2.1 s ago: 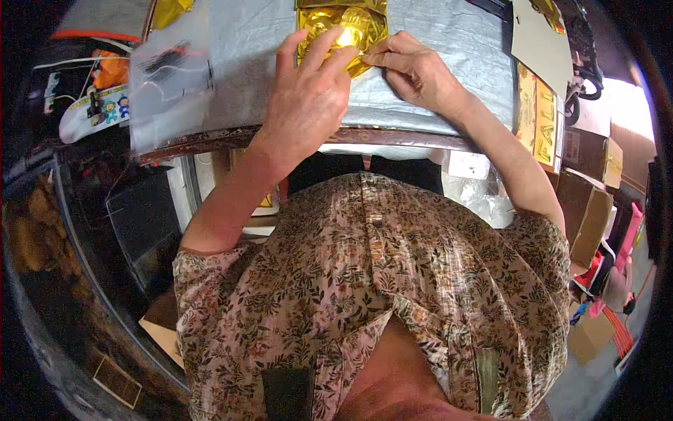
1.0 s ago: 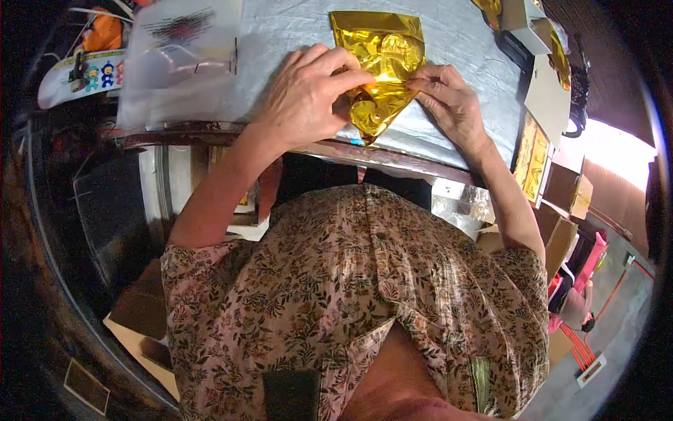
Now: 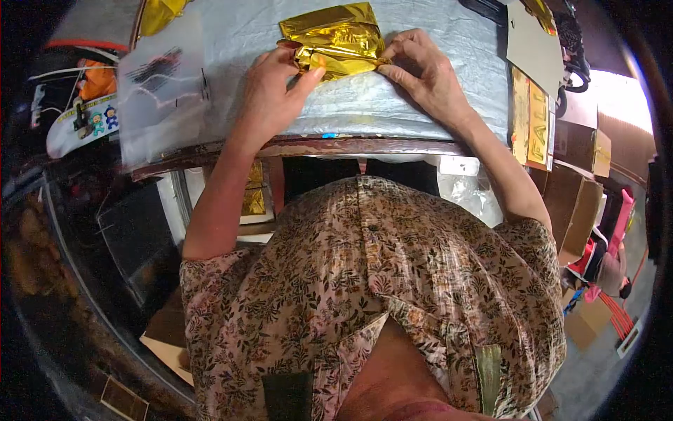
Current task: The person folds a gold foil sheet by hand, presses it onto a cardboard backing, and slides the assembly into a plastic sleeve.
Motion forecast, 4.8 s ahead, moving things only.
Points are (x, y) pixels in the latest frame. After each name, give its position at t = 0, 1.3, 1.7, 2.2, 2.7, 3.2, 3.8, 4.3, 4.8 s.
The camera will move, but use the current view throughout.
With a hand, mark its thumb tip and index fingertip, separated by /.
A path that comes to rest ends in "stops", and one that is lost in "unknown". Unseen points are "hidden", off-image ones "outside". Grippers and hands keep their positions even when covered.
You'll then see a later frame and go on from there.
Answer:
left hand: (321, 72)/(313, 69) (312, 74)/(292, 72) (326, 56)/outside (323, 47)/(311, 10) (321, 49)/(314, 9) (318, 78)/(303, 16) (318, 72)/(287, 6) (320, 83)/(327, 38) (315, 71)/(315, 29)
right hand: (382, 74)/(389, 57) (382, 64)/(388, 62) (382, 68)/(387, 65) (379, 65)/(387, 65) (344, 105)/(328, 49) (347, 104)/(332, 50) unknown

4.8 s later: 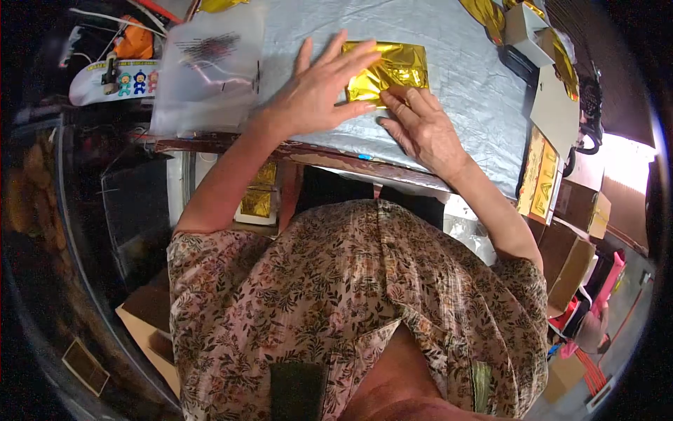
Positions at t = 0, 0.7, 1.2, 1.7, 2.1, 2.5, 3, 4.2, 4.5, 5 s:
left hand: (366, 96)/(375, 57) (340, 57)/(335, 50) (338, 53)/(331, 50) (362, 77)/(343, 58) (363, 74)/(342, 60) (363, 74)/(345, 62) (367, 71)/(348, 52) (368, 71)/(369, 54) (369, 69)/(375, 56) (358, 65)/(345, 55)

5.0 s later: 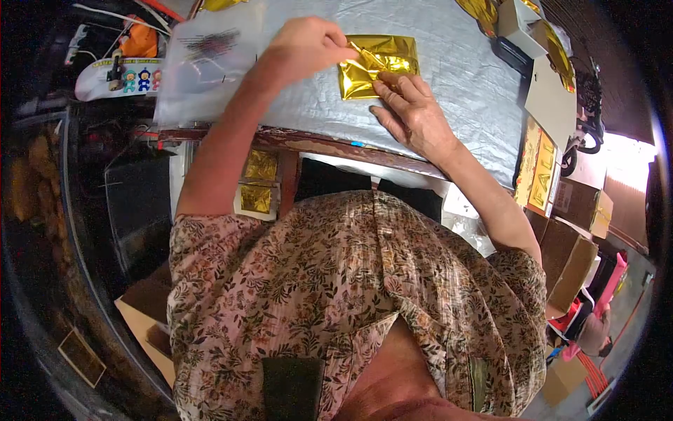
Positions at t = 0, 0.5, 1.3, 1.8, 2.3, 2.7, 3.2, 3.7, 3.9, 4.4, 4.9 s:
gold foil sheet: (379, 66) (378, 67) (378, 67) (379, 64) (380, 66) (381, 65) (381, 64) (382, 64) (385, 67) (393, 69) (395, 72)
left hand: (349, 56)/(338, 48) (361, 67)/(345, 49) (365, 54)/(372, 35) (365, 50)/(379, 18) (369, 60)/(381, 36) (369, 49)/(380, 25) (377, 90)/(387, 62) (399, 110)/(404, 57) (397, 109)/(408, 67) (398, 113)/(414, 73) (397, 113)/(416, 83)

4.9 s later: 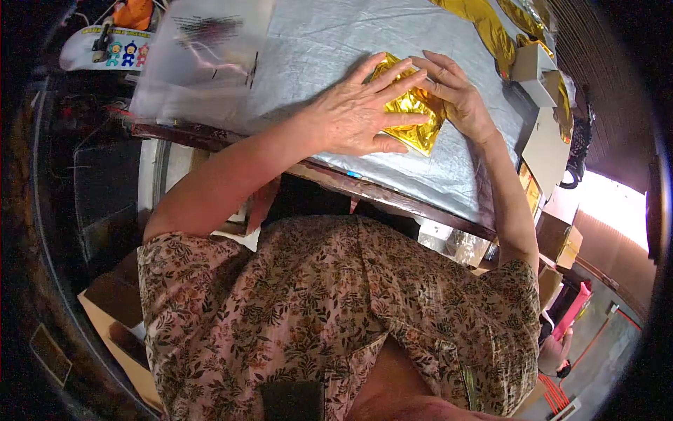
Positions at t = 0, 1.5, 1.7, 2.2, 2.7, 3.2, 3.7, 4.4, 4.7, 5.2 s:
gold foil sheet: (408, 103) (411, 110) (413, 113) (412, 112) (412, 111) (413, 112) stops
right hand: (427, 97)/(410, 77) (448, 114)/(428, 99) (449, 115)/(427, 100) (441, 118)/(422, 100) (438, 119)/(418, 98) (436, 126)/(420, 108) (455, 134)/(438, 113) (462, 148)/(444, 126) (463, 141)/(446, 116) (464, 161)/(449, 136)

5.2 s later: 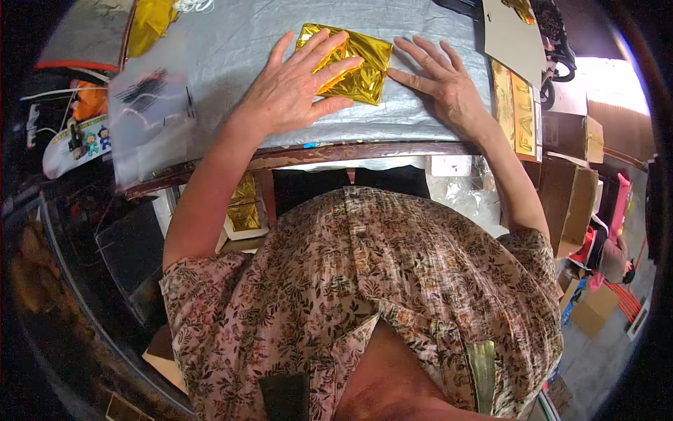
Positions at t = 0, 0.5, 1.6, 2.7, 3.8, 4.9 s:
gold foil sheet: (343, 64) (342, 65) (347, 64) (355, 59) (371, 69) (559, 139)
left hand: (348, 102)/(357, 59) (347, 102)/(357, 60) (341, 91)/(349, 46) (253, 22)/(324, 19) (343, 29)/(357, 30) (503, 50)/(502, 50)
right hand: (421, 84)/(388, 67) (405, 90)/(382, 69) (360, 110)/(353, 87) (403, 55)/(387, 63) (415, 66)/(409, 68) (568, 164)/(563, 157)

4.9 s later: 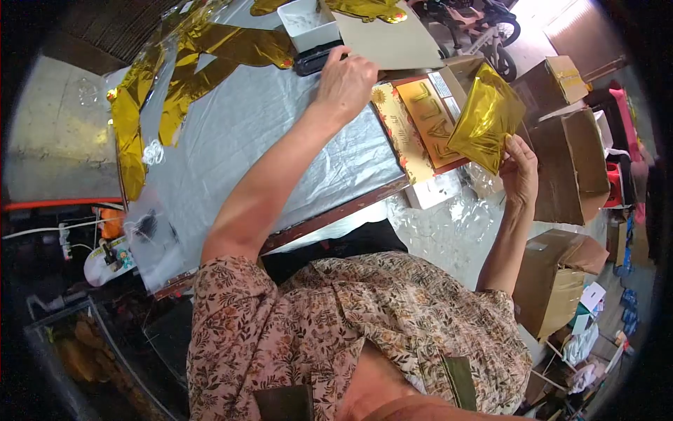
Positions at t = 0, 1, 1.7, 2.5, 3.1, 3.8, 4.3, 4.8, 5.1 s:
gold foil sheet: (487, 118) (247, 167) (244, 169) (242, 173) (240, 174) (246, 169) stops
beige cardboard backing sheet: (387, 40) (247, 168) (258, 168) stops
left hand: (368, 78)/(369, 78) (233, 232)/(234, 222) (245, 197)/(226, 157) (223, 193)/(211, 161) (224, 199)/(206, 160) (250, 181)/(240, 144) unknown
right hand: (510, 138)/(503, 133) (257, 154)/(262, 158) (257, 155)/(261, 159) (256, 182)/(235, 153) (257, 179)/(234, 155) (274, 145)/(256, 129) unknown

